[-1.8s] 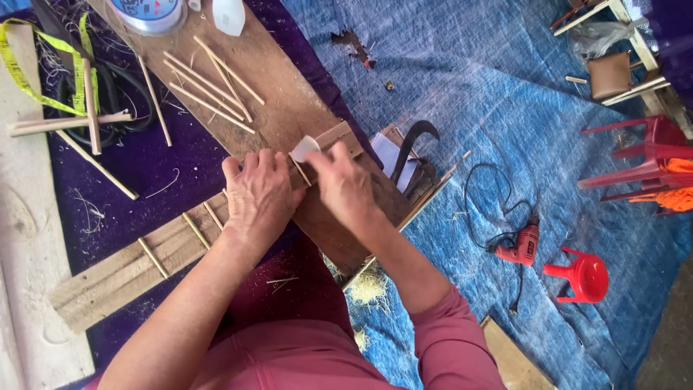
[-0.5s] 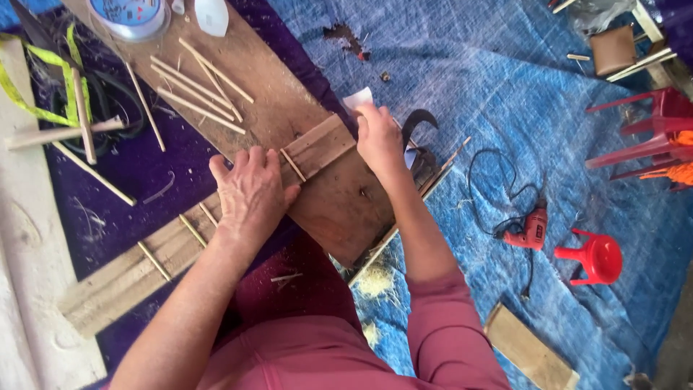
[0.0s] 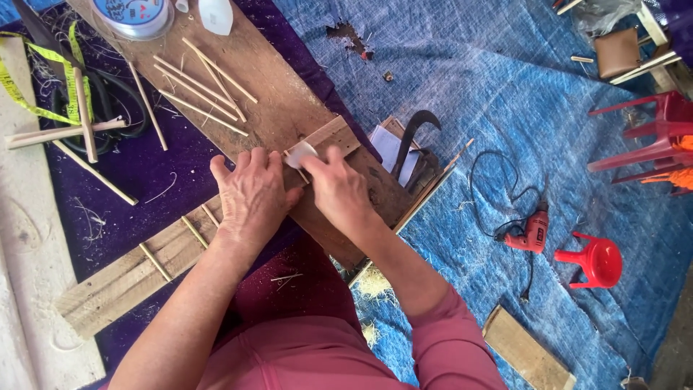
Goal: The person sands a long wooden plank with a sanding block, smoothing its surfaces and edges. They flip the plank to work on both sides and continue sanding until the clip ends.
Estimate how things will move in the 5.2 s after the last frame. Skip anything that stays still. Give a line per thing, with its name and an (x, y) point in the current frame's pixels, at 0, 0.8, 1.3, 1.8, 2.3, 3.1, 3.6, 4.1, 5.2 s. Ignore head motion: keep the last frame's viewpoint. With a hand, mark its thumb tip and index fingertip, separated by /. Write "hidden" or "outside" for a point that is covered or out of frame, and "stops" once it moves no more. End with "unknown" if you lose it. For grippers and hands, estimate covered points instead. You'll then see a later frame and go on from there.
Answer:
long wooden plank with cross sticks: (210, 225) (210, 226) (213, 223) (212, 219) (194, 230) (201, 221) (228, 193) (230, 193) (217, 215)
folded white-backed sandpaper: (301, 156) (328, 170) (309, 157) (338, 121) (306, 136) (336, 92) (310, 136) (343, 108) (334, 108)
left hand: (298, 195)/(272, 163) (297, 194)/(284, 154) (298, 191)/(275, 155) (295, 185)/(270, 151) (293, 189)/(271, 152) (290, 189)/(269, 149) (287, 191)/(264, 161) (286, 192)/(267, 156) (149, 311)/(81, 276)
right hand: (314, 175)/(301, 168) (337, 187)/(320, 180) (320, 176)/(301, 167) (339, 148)/(329, 137) (318, 154)/(306, 149) (344, 116)/(335, 106) (322, 142)/(317, 127) (346, 121)/(347, 113) (337, 125)/(323, 111)

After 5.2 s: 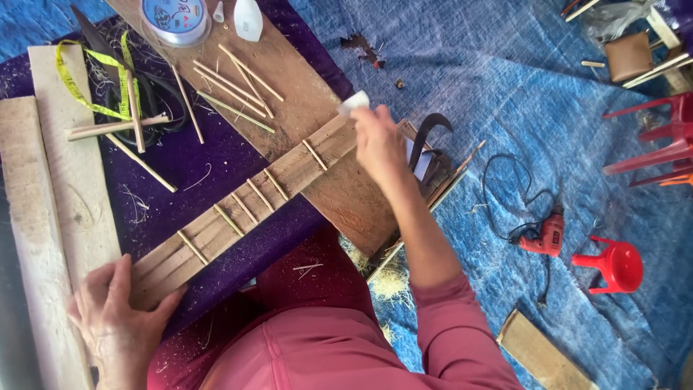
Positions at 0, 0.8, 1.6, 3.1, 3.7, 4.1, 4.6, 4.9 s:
long wooden plank with cross sticks: (245, 206) (254, 217) (254, 209) stops
folded white-backed sandpaper: (354, 104) (294, 160) (305, 179) (271, 172) (273, 174) (301, 203) (257, 201) (254, 182)
left hand: (184, 292)/(127, 256) (209, 291)/(156, 262) (301, 208)/(263, 185) (287, 216)/(242, 184) (289, 211)/(245, 200) (288, 221)/(238, 184) (268, 222)/(233, 210) (269, 225)/(232, 211)
right hand: (357, 120)/(344, 108) (308, 173)/(286, 164) (322, 193)/(306, 183) (290, 180)/(271, 174) (296, 187)/(279, 178) (326, 212)/(304, 209) (278, 214)/(258, 207) (275, 194)/(257, 187)

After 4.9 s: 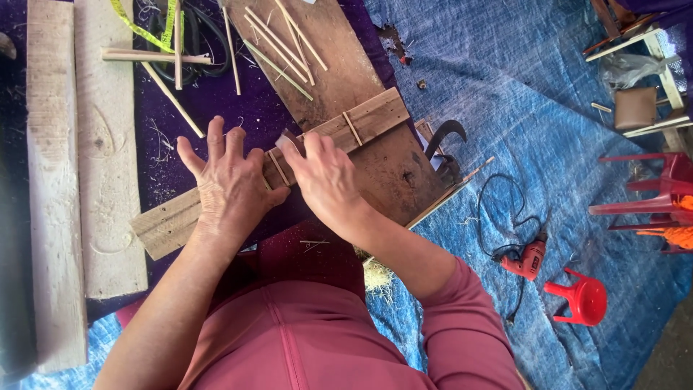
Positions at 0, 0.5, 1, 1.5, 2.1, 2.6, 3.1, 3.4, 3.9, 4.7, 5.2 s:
long wooden plank with cross sticks: (273, 171) (272, 170) (273, 169) (274, 167) (269, 158) (273, 152) (275, 154) (278, 143) (264, 138) (249, 109) (305, 181)
folded white-backed sandpaper: (287, 141) (288, 139) (300, 166) (280, 179) (292, 193) (262, 175) (236, 184) (228, 172) (314, 167) (450, 194) (443, 175)
left hand: (289, 188)/(255, 166) (293, 184)/(253, 166) (275, 203)/(233, 153) (271, 191)/(235, 172) (269, 187)/(230, 167) (265, 193)/(222, 172) (221, 231)/(172, 185) (221, 223)/(179, 183) (207, 225)/(163, 190) (212, 238)/(165, 199) (233, 262)/(209, 213)
right hand: (305, 156)/(288, 146) (305, 155)/(288, 145) (323, 181)/(297, 172) (299, 194)/(281, 185) (315, 204)/(291, 199) (281, 190)/(262, 181) (259, 198)/(236, 190) (251, 185)/(224, 177) (310, 180)/(289, 175) (433, 205)/(442, 191) (430, 184)/(430, 176)

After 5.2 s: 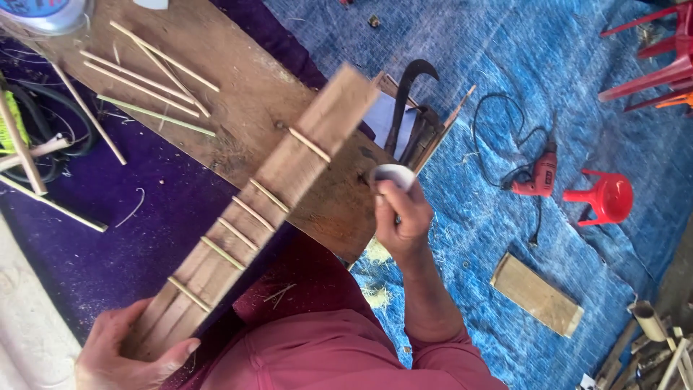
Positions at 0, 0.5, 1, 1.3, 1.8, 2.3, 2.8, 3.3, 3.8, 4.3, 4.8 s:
long wooden plank with cross sticks: (251, 217) (247, 221) (234, 230) (233, 233) (233, 227) (219, 228) (213, 224) (198, 233) (200, 223) (209, 221) (257, 201)
folded white-backed sandpaper: (392, 178) (300, 171) (264, 200) (276, 193) (351, 67) (326, 82) (317, 79) (309, 53) (246, 130) (242, 155) (322, 112)
left hand: (196, 343)/(153, 300) (199, 335)/(151, 297) (171, 364)/(175, 319) (178, 363)/(177, 317) (170, 359)/(173, 317) (165, 356)/(169, 314) (158, 351)/(167, 314) (144, 384)/(129, 350) (146, 358)/(140, 336) (154, 354)/(144, 330) (195, 308)/(186, 287)
right hand: (380, 194)/(378, 184) (305, 186)/(292, 167) (273, 203)/(263, 206) (287, 196)/(269, 194) (349, 96)/(337, 81) (339, 112)/(311, 89) (324, 101)/(296, 83) (310, 82)/(288, 52) (254, 138)/(232, 134) (238, 168)/(228, 176) (328, 142)/(310, 118)

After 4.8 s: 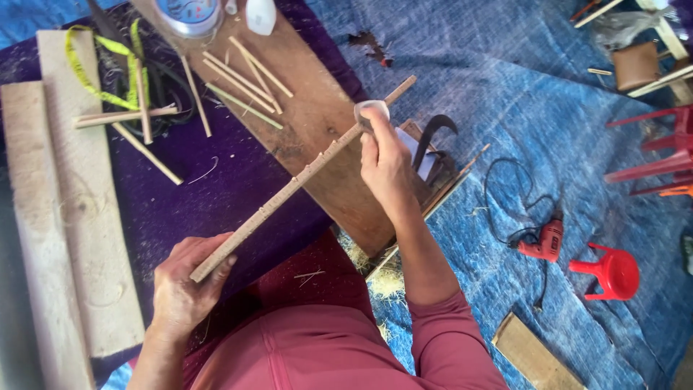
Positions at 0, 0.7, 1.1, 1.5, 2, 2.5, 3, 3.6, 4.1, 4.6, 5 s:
long wooden plank with cross sticks: (303, 179) (316, 168) (314, 170) (319, 167) (318, 166) (314, 168) (309, 174) (311, 167) (296, 184) stops
folded white-backed sandpaper: (371, 113) (330, 144) (332, 143) (350, 136) (367, 164) (273, 201) (259, 217) (305, 166) (300, 163) (372, 102) (383, 93)
left hand: (235, 256)/(231, 237) (250, 247)/(248, 229) (248, 248)/(246, 230) (248, 246)/(247, 230) (250, 245)/(245, 228) (245, 246)/(242, 231) (242, 246)/(239, 233) (236, 252)/(231, 240) (218, 267)/(222, 249) (212, 267)/(213, 248) (213, 268)/(215, 247)
right hand: (370, 138)/(362, 115) (343, 159)/(331, 150) (343, 158)/(319, 155) (356, 148)/(339, 144) (364, 184)/(355, 166) (281, 218)/(260, 212) (262, 247)/(243, 234) (312, 196)/(293, 179) (317, 176)/(295, 173) (362, 131)/(367, 117) (386, 121)/(387, 104)

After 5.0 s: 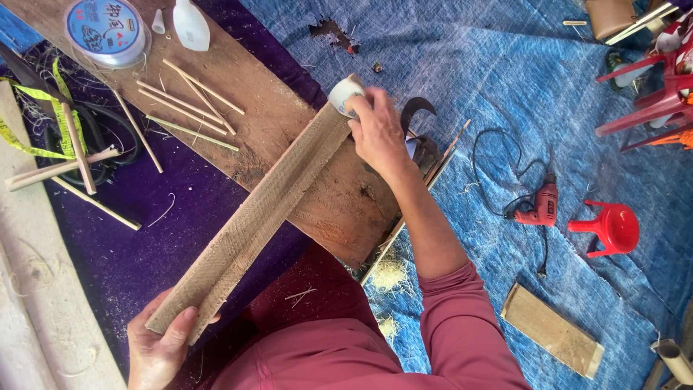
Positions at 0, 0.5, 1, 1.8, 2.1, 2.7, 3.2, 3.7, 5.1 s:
folded white-backed sandpaper: (346, 96) (332, 104) (290, 147) (295, 132) (285, 152) (362, 81) (257, 185) (227, 221) (176, 263)
left hand: (194, 312)/(195, 288) (192, 314)/(190, 287) (198, 316)/(197, 287) (195, 311)/(197, 291) (192, 313)/(194, 289) (193, 313)/(198, 293) (196, 309)/(202, 293) (199, 315)/(203, 300) (123, 302)/(180, 261)
right hand: (354, 125)/(352, 108) (342, 123)/(350, 118) (290, 162)/(291, 166) (289, 145)/(294, 181) (284, 169)/(269, 184) (360, 106)/(357, 86) (262, 221)/(251, 213) (223, 243)/(212, 249) (196, 286)/(181, 280)

